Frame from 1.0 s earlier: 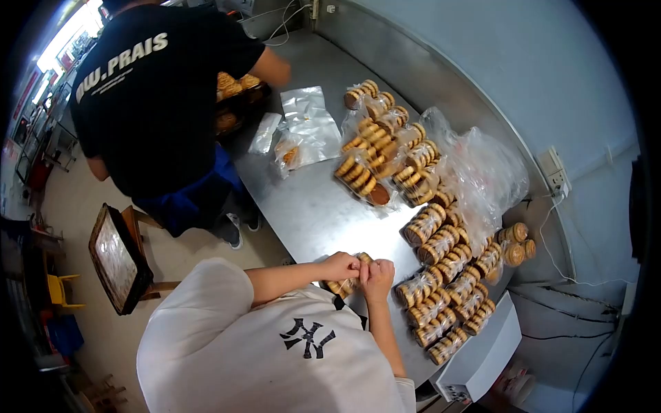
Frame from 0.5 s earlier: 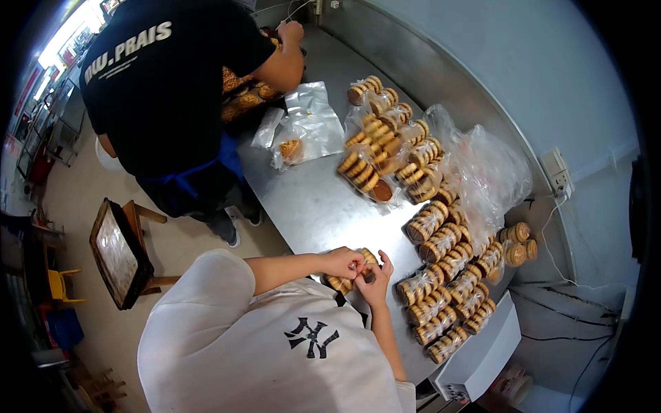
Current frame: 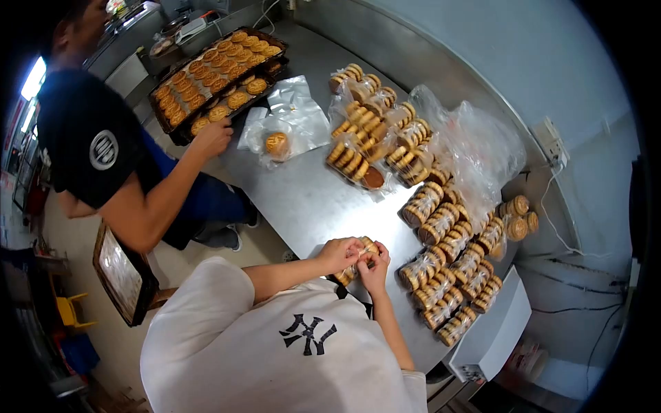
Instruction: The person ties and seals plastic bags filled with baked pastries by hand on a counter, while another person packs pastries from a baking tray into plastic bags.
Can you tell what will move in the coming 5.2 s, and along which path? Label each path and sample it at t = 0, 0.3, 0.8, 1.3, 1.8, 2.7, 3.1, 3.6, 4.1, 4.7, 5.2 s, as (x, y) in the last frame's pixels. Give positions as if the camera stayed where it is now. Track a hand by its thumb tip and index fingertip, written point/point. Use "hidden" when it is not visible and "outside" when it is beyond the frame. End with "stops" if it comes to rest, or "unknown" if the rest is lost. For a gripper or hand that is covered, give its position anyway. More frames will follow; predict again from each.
clear bag of round pastries: (353, 262) (357, 260) (359, 260) (413, 248) (407, 255) stops
clear bag of round pastries: (351, 163) (351, 163) (351, 163) (351, 163) (351, 162) (347, 243) (351, 253) (358, 271) (352, 269) stops
left hand: (357, 256)/(358, 250) (357, 257)/(357, 254) (348, 263)/(348, 259) (382, 252)/(394, 224) (388, 176)/(387, 176) (329, 249)/(325, 249) (370, 300)/(366, 293) (368, 288)/(366, 282) (358, 274)/(357, 273) (356, 273)/(354, 270) (335, 269)/(324, 265)
right hand: (359, 261)/(362, 258) (361, 259)/(361, 252) (370, 257)/(373, 254) (395, 258)/(411, 247) (398, 177)/(400, 165) (383, 210)/(391, 215) (355, 250)/(362, 253) (386, 279)/(379, 280) (362, 265)/(366, 265) (359, 289)/(367, 268) (377, 279)/(380, 285)

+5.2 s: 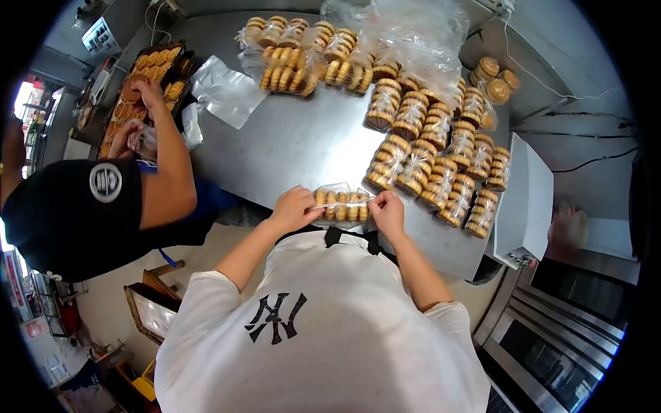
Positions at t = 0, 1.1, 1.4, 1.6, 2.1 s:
clear bag of round pastries: (342, 205) (326, 198) (332, 196) stops
left hand: (321, 209)/(308, 211) (321, 184)/(319, 184) (320, 190)/(321, 193) (323, 188)/(322, 190) (336, 197)/(328, 190)
right hand: (370, 199)/(377, 204) (331, 174)/(333, 175) (333, 189)/(333, 194) (328, 198)/(331, 199) (336, 192)/(337, 193)

